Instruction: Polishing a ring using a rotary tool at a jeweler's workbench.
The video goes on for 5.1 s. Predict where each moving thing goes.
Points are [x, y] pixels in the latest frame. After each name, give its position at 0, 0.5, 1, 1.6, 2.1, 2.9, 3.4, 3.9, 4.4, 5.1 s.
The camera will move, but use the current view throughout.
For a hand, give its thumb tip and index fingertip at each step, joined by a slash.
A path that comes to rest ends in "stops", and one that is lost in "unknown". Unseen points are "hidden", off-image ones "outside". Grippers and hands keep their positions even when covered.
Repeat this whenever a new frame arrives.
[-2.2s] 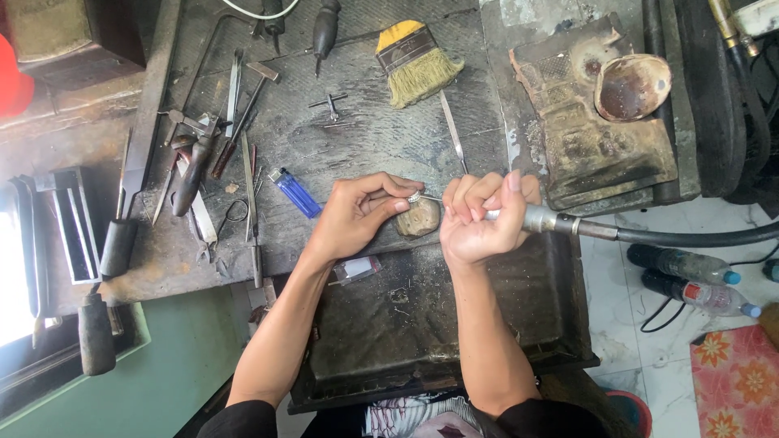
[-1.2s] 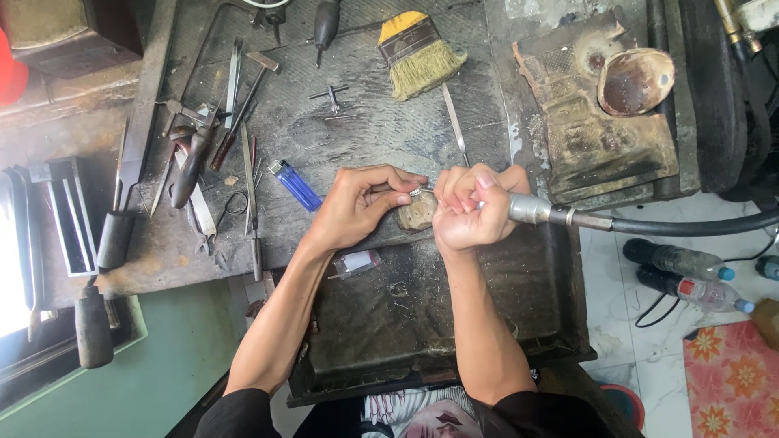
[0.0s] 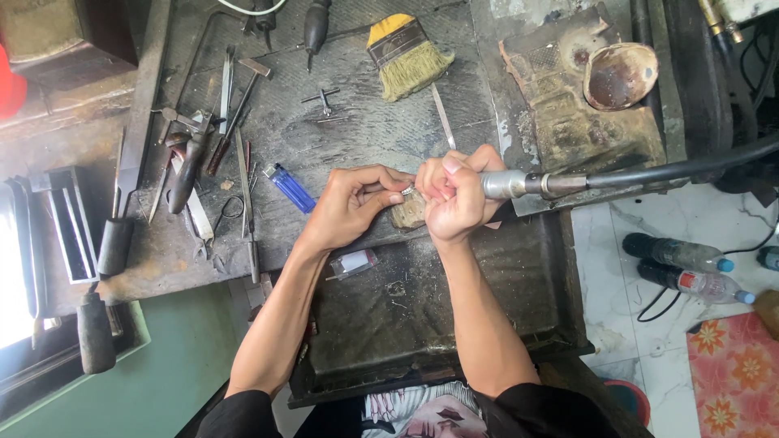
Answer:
small silver ring: [408, 191] [410, 187] [405, 186] [405, 188] [384, 193] [373, 197] stops
silver rotary tool handpiece with black flex shaft: [493, 185] [529, 186] [554, 219] [553, 215] stops
left hand: [400, 195]/[402, 192] [402, 193]/[406, 186] [400, 196]/[404, 160] [404, 201]/[400, 160] [389, 208]/[385, 173] [429, 285]/[456, 281] [442, 288]/[446, 283] [414, 280]/[431, 261] [230, 222]/[211, 205] [166, 184]/[139, 165]
right hand: [448, 160]/[462, 185] [491, 160]/[500, 181] [527, 203]/[530, 223] [525, 201]/[531, 219] [527, 199]/[530, 218] [532, 197]/[535, 218] [530, 197]/[535, 218] stops

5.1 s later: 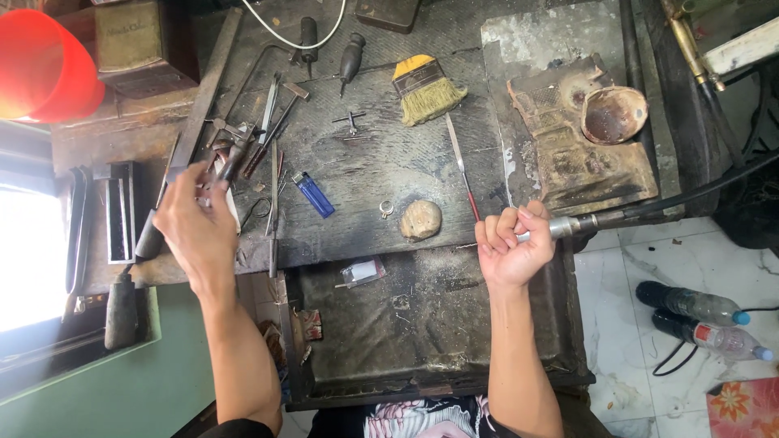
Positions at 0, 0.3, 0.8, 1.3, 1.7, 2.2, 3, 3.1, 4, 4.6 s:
small silver ring: [386, 208] [386, 208] [386, 208] [386, 208] [386, 208] [386, 208] [386, 208] [394, 207] [426, 204] [426, 206]
silver rotary tool handpiece with black flex shaft: [553, 229] [551, 229] [554, 228] [561, 233] [553, 241] [548, 243] [538, 236] [538, 236] [520, 198] [516, 206]
flat white sharpening stick: [230, 202] [230, 202] [226, 201] [257, 263] [444, 272] [434, 261] [270, 204] stops
left hand: [223, 181]/[207, 163] [203, 186]/[185, 161] [233, 219]/[191, 202] [246, 305]/[241, 260] [433, 309]/[442, 284] [425, 298]/[432, 271] [371, 220]/[370, 199] [391, 217]/[402, 196] [415, 206]/[421, 201] [419, 208]/[421, 206]
right hand: [525, 212]/[530, 232] [524, 213]/[528, 229] [527, 212]/[532, 232] [532, 218]/[536, 238] [524, 231]/[524, 246] [519, 232]/[521, 248] [514, 215]/[514, 240] [518, 209]/[513, 234] [503, 162]/[497, 190] [501, 170]/[495, 196]

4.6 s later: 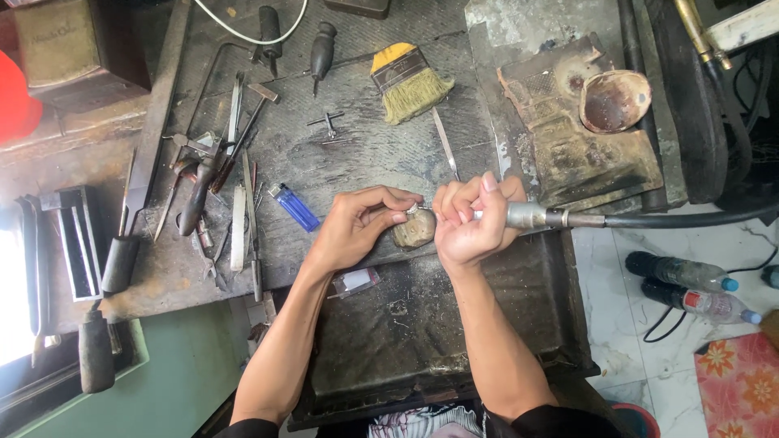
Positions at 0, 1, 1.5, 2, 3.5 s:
silver rotary tool handpiece with black flex shaft: [515, 215] [499, 216] [499, 215] [506, 217] [504, 219]
right hand: [496, 176]/[490, 204] [459, 186]/[466, 212] [461, 186]/[466, 211] [472, 186]/[477, 212] [467, 191]/[472, 214]

